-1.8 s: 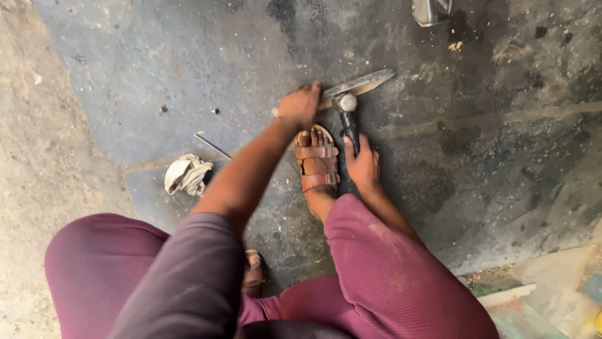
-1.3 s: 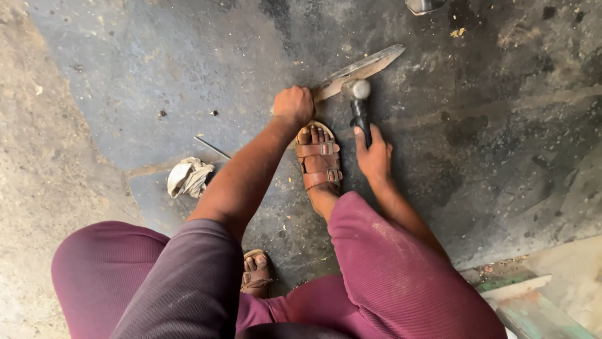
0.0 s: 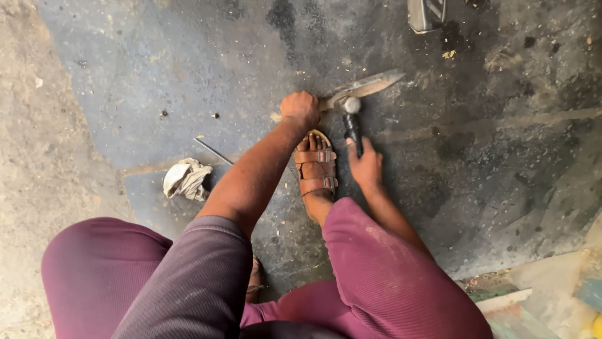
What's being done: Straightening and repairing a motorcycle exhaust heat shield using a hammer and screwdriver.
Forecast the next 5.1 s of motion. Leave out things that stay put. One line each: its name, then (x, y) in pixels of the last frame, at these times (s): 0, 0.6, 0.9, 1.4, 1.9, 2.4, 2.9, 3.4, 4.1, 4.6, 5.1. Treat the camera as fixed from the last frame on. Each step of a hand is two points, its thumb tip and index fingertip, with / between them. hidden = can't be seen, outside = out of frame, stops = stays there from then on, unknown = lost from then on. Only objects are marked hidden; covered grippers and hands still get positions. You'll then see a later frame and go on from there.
metal exhaust heat shield: (342, 94) (341, 99) (342, 100) (341, 99) (340, 97) (340, 96) (332, 98) (325, 85) (275, 98) (216, 77) outside
black-handled hammer: (353, 127) (381, 139) (382, 131) (399, 135) (399, 126) (383, 112) (365, 129) (366, 149) stops
left hand: (313, 110)/(311, 110) (311, 112)/(310, 112) (310, 111)/(307, 113) (309, 112)/(307, 113) (311, 113)/(309, 113) (319, 113)/(315, 109) (300, 119)/(299, 120) (297, 129)/(289, 129) (212, 77)/(225, 67) (151, 85)/(162, 81) (51, 3)/outside
right hand: (352, 143)/(364, 137) (368, 145)/(375, 142) (370, 141)/(376, 139) (388, 138)/(390, 142) (389, 133)/(395, 135) (379, 123)/(385, 125) (358, 138)/(364, 137) (349, 127)/(369, 113) (321, 102)/(289, 106) (289, 86)/(282, 67) (237, 10)/outside

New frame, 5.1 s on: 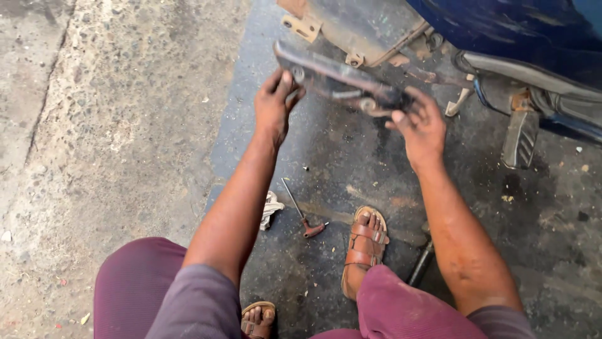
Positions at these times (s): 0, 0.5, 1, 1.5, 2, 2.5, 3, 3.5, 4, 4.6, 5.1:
metal exhaust heat shield: (340, 81) (328, 34) (335, 32) (336, 34) (335, 35) (333, 37) (331, 38) (331, 39) (331, 40) (334, 40) (324, 75)
left hand: (286, 76)/(288, 68) (276, 22)/(277, 14) (282, 18)/(286, 12) (282, 19)/(287, 15) (284, 24)/(289, 20) (280, 25)/(285, 23) (274, 25)/(276, 21) (276, 25)/(277, 17) (274, 14)/(280, 17) (272, 17)/(276, 26) (272, 51)/(271, 54)
right hand: (391, 117)/(403, 93) (380, 69)/(399, 48) (382, 68)/(399, 50) (383, 66)/(396, 50) (387, 65)/(399, 51) (385, 67)/(397, 53) (385, 69)/(398, 55) (385, 69)/(397, 55) (384, 70)/(397, 57) (384, 75)/(396, 57) (392, 94)/(398, 77)

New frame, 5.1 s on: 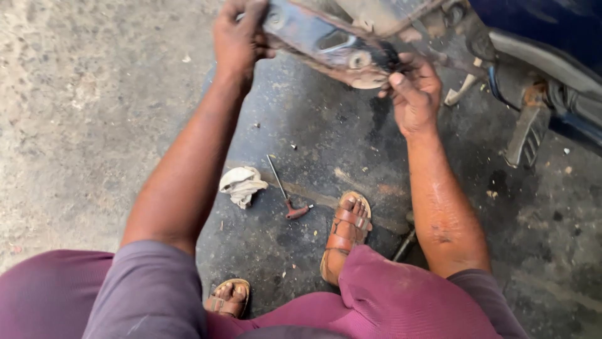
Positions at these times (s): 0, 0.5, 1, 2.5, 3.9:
metal exhaust heat shield: (325, 41) (308, 83) (335, 140) (349, 131) (345, 135)
black-handled hammer: (405, 245) (405, 245) (405, 245) (381, 180) (371, 177)
left hand: (264, 3)/(263, 7) (251, 42)/(256, 52) (320, 116)/(314, 109) (342, 111)/(334, 98) (338, 110)/(337, 98)
right hand: (400, 73)/(409, 53) (375, 116)/(381, 88) (396, 217)/(424, 205) (378, 188)/(384, 187) (366, 187)/(380, 191)

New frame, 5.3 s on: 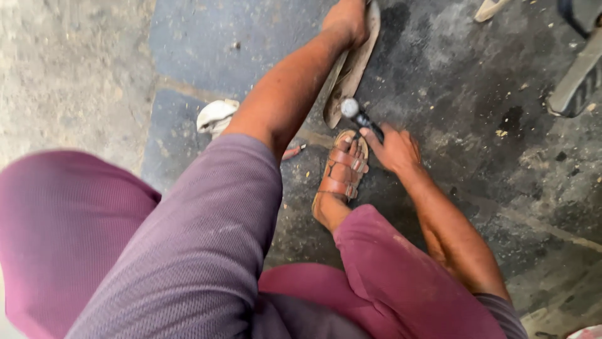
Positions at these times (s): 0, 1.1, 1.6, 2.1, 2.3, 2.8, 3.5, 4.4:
metal exhaust heat shield: (353, 64) (349, 66) (347, 68) (346, 72) (346, 71) (340, 75) (344, 77) outside
black-handled hammer: (368, 126) (366, 128) (374, 116) (372, 129) (375, 137) (355, 138) (407, 135) (414, 148)
left hand: (360, 26)/(362, 5) (350, 30)/(352, 16) (349, 29)/(349, 14) (346, 31)/(346, 17) (344, 38)/(344, 19) (337, 38)/(334, 13) (328, 10)/(331, 23) outside
right hand: (363, 136)/(379, 132) (368, 129)/(382, 131) (368, 128)/(383, 128) (368, 137)/(380, 139) (373, 137)/(379, 139) (361, 139)/(365, 147) (396, 137)/(417, 135) outside

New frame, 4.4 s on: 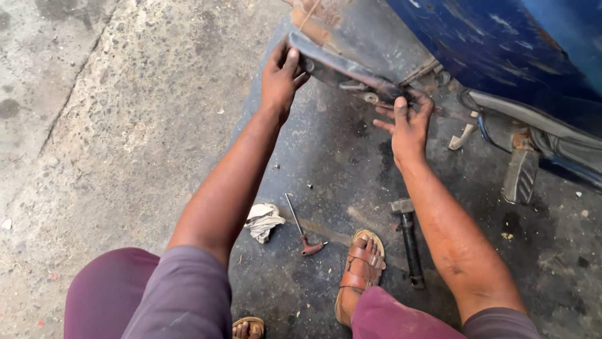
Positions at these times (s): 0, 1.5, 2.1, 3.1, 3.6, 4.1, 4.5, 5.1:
metal exhaust heat shield: (345, 73) (343, 63) (345, 63) (355, 165) (368, 172) (362, 171) stops
black-handled hammer: (409, 240) (409, 240) (409, 240) (409, 240) (408, 231) (370, 208) (367, 202) (364, 197)
left hand: (291, 51)/(284, 37) (296, 37)/(293, 27) (298, 39)/(294, 27) (323, 161)/(329, 144) (338, 166)/(341, 164) (334, 164)/(337, 163) stops
right hand: (396, 102)/(407, 95) (386, 105)/(404, 92) (391, 107)/(406, 93) (413, 176)/(405, 173) (398, 250)/(414, 243) (367, 223)/(374, 218) (366, 217)/(371, 213) (362, 213)/(369, 210)

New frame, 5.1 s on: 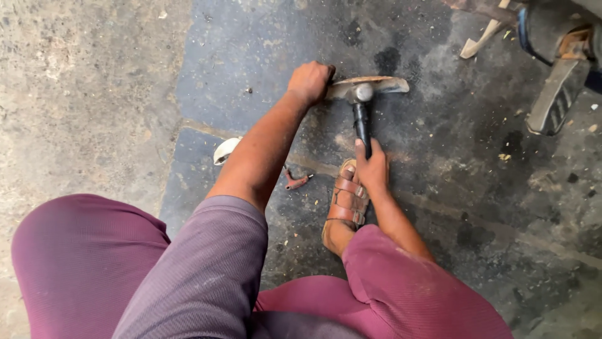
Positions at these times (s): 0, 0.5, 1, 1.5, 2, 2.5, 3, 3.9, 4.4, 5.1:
metal exhaust heat shield: (357, 87) (349, 85) (353, 89) (336, 71) (290, 63) outside outside outside (192, 41) (241, 72)
black-handled hammer: (362, 123) (384, 142) (401, 174) stops
small metal screw: (248, 90) (248, 90) (248, 90) (248, 90) (248, 90) (248, 90) (248, 90) (248, 90) (250, 97) (271, 91)
left hand: (324, 81)/(328, 79) (315, 83)/(319, 81) (309, 111)/(308, 101) (285, 76)/(279, 68) (245, 44)/(239, 33) outside outside outside (140, 58)/(146, 56) (194, 80)/(200, 78)
right hand: (360, 143)/(368, 138) (372, 154)/(383, 150) (404, 117)/(441, 79) (384, 76)/(390, 58) (376, 91)/(358, 67) (395, 27)/(411, 0) (403, 1)/outside (392, 18)/(408, 1) (251, 102)/(241, 91) (268, 98)/(259, 87)

